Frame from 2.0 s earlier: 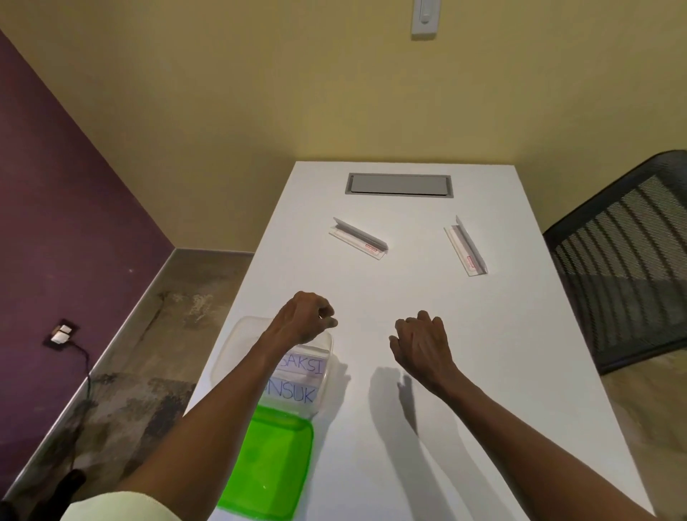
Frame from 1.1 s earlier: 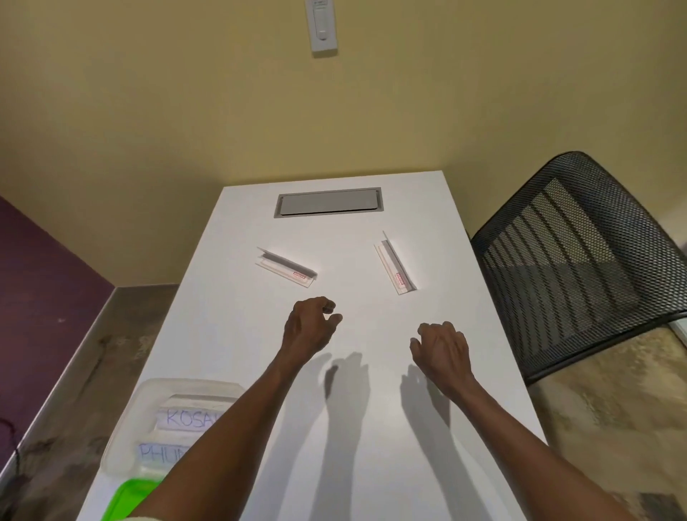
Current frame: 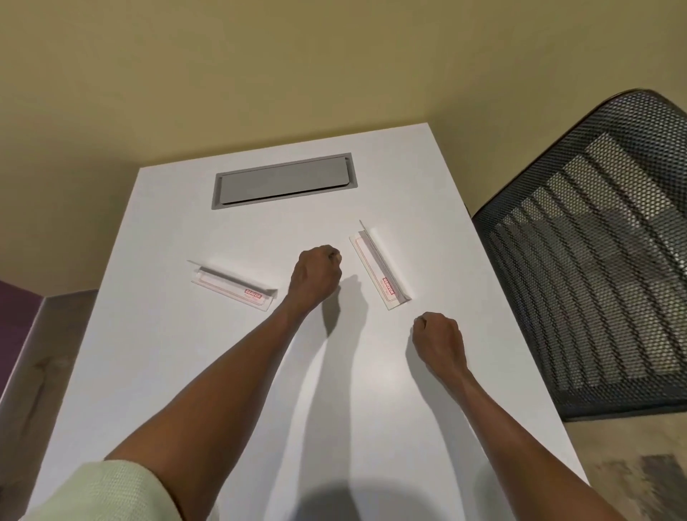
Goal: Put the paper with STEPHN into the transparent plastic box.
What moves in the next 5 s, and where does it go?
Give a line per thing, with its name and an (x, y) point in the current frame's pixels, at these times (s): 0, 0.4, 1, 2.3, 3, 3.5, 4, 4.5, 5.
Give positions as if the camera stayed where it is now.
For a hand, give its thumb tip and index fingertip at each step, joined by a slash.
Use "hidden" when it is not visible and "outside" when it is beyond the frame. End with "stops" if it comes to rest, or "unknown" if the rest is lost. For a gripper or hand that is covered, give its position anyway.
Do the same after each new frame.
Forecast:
STEPHN paper name card: (380, 267) (380, 267) (383, 270) (348, 323) (344, 367) stops
left hand: (329, 259)/(337, 264) (342, 224)/(342, 218) (364, 223)/(362, 226) (301, 340)/(291, 327) (287, 385)/(274, 398) (277, 394)/(270, 398) (294, 393)/(292, 349) (297, 381)/(296, 351) (292, 371)/(299, 352)
right hand: (430, 322)/(427, 339) (423, 308)/(418, 322) (414, 294)/(407, 311) (415, 329)/(411, 332) (411, 373)/(425, 386) (419, 369)/(423, 380) (408, 381)/(395, 345) (401, 370)/(392, 346) (403, 363)/(394, 347)

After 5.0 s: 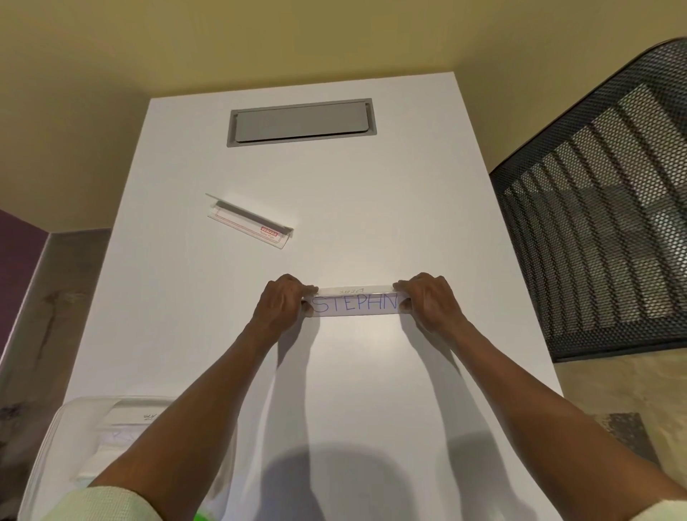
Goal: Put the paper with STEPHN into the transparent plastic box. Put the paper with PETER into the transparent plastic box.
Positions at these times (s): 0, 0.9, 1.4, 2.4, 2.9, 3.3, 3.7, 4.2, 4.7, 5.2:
STEPHN paper name card: (356, 302) (339, 307) (277, 353) (118, 449) (135, 439) (143, 438) (153, 434) (157, 434) (168, 432) (168, 432)
left hand: (307, 302)/(314, 287) (278, 307)/(283, 289) (194, 360)/(210, 336) (27, 460)/(41, 431) (48, 441)/(71, 422) (45, 454)/(60, 460) (70, 430)/(84, 436) (59, 461)/(69, 460) (83, 422)/(91, 421) (137, 404)/(142, 392)
right hand: (412, 302)/(404, 288) (402, 301)/(389, 287) (344, 356)/(336, 330) (166, 473)/(173, 451) (188, 454)/(191, 458) (182, 436)/(194, 437) (183, 425)/(195, 433) (187, 428)/(197, 433) (167, 447)/(187, 449) (245, 428)/(249, 449)

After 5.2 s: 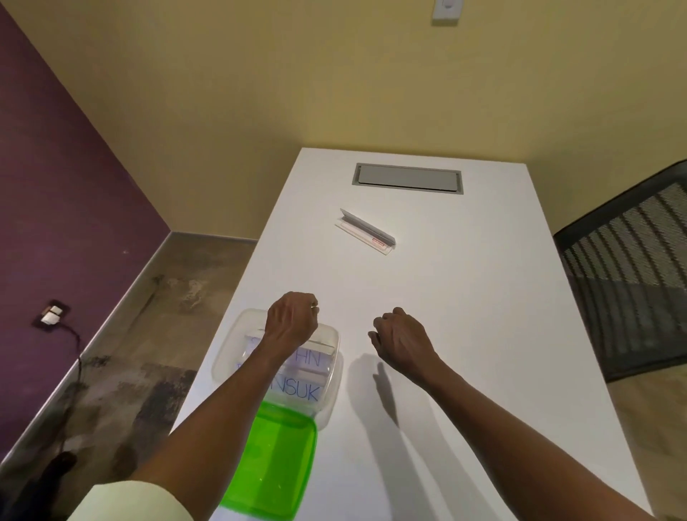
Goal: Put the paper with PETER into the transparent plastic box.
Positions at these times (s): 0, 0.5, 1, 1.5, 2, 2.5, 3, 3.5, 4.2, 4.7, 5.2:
PETER paper name card: (366, 231) (366, 231) (366, 231) (366, 231) (366, 231) (366, 231) (368, 233) (374, 229) (407, 260) (411, 273) (411, 273)
left hand: (314, 306)/(313, 303) (348, 288)/(352, 293) (354, 266)/(354, 260) (338, 238)/(341, 245) (344, 215)/(344, 211) (345, 203)/(342, 206) (341, 210)/(340, 210) (344, 216)/(343, 217) (371, 259)/(369, 256) (374, 274)/(373, 274) (373, 275)/(367, 273)
right hand: (381, 337)/(390, 343) (428, 334)/(436, 333) (435, 318)/(440, 312) (427, 286)/(427, 282) (408, 251)/(406, 254) (404, 246)/(406, 251) (398, 240)/(399, 240) (408, 242)/(406, 248) (450, 268)/(446, 266) (451, 281)/(449, 281) (452, 285)/(447, 283)

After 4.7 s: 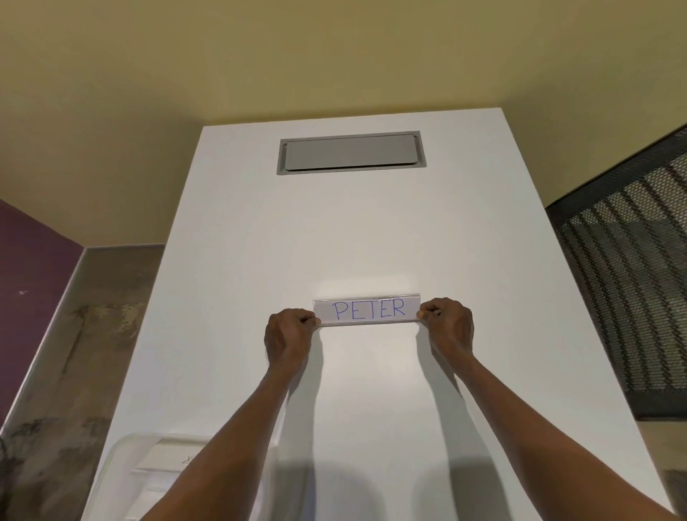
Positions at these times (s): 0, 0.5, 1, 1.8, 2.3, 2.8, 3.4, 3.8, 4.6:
PETER paper name card: (367, 309) (368, 309) (369, 309) (369, 310) (364, 316) (326, 357) (236, 461) outside outside
left hand: (315, 324)/(311, 329) (313, 327)/(302, 332) (329, 328)/(313, 295) (319, 314)/(322, 305) (308, 310)/(316, 305) (248, 339)/(266, 319) (144, 434)/(171, 400) (84, 483)/(106, 452) outside/(115, 501)
right hand: (423, 315)/(420, 315) (425, 319)/(417, 317) (430, 316)/(421, 284) (424, 314)/(412, 302) (426, 327)/(420, 320) (398, 351)/(392, 341) (323, 451)/(328, 438) (253, 513)/(265, 505) outside

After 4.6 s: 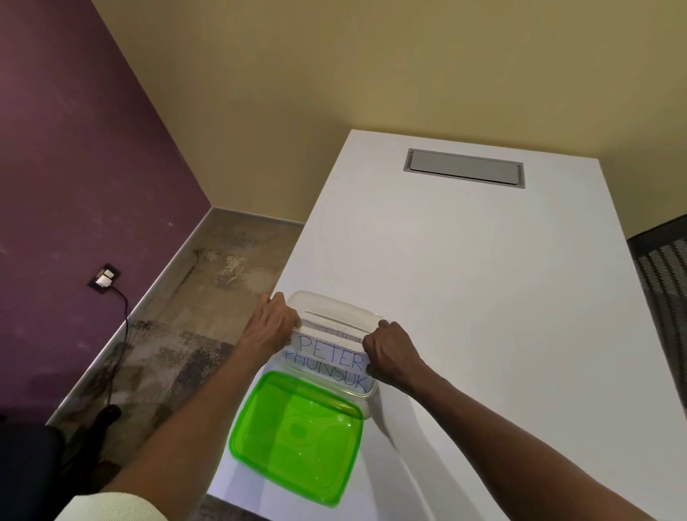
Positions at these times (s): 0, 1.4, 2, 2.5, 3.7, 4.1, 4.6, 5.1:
STEPHN paper name card: (331, 330) (331, 330) (331, 330) (331, 330) (410, 326) (467, 335) (475, 330) (475, 327)
PETER paper name card: (330, 351) (326, 363) (327, 366) (327, 366) (411, 357) (472, 365) (481, 359) (476, 354)
transparent plastic box: (327, 348) (327, 348) (327, 348) (330, 349) (409, 334) (472, 344) (483, 343) (482, 338)
left hand: (290, 332)/(298, 319) (277, 344)/(287, 346) (279, 299)/(278, 296) (279, 317)/(276, 321) (352, 306)/(353, 306) (414, 317)/(414, 318) (425, 319)/(426, 318) (424, 315)/(424, 312)
right hand: (389, 381)/(387, 367) (359, 364)/(363, 355) (385, 332)/(390, 337) (378, 356)/(388, 375) (475, 345)/(484, 369) (542, 354)/(558, 378) (549, 345)/(571, 360) (545, 341)/(569, 356)

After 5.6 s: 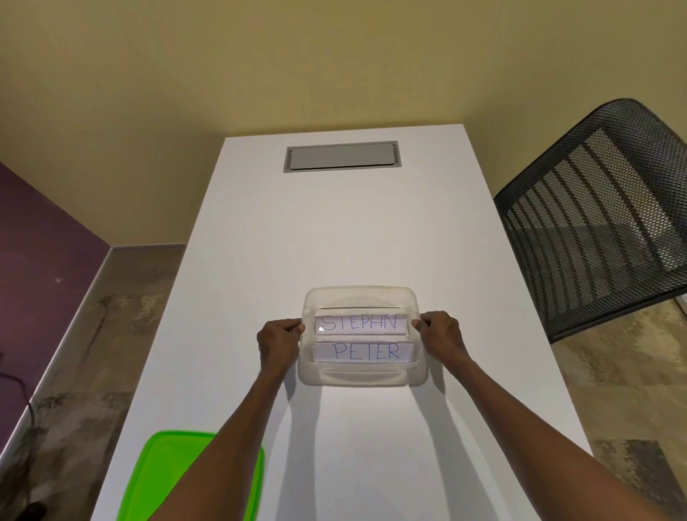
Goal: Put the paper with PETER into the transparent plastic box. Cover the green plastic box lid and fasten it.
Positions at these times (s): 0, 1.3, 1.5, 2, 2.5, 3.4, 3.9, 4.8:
green plastic lid: (191, 481) (191, 481) (191, 481) (194, 495) (197, 470) (283, 347) (346, 295) (349, 296)
left hand: (301, 327)/(302, 323) (162, 414)/(161, 405) (151, 435)/(148, 425) (140, 459)/(139, 444) (139, 432)/(144, 419) (212, 306)/(212, 304) (250, 261)/(244, 250) (239, 286)/(243, 280)
right hand: (418, 323)/(433, 335) (280, 383)/(278, 392) (275, 415)/(278, 410) (255, 468)/(269, 461) (269, 444)/(273, 445) (367, 315)/(366, 321) (453, 268)/(435, 300) (424, 288)/(418, 277)

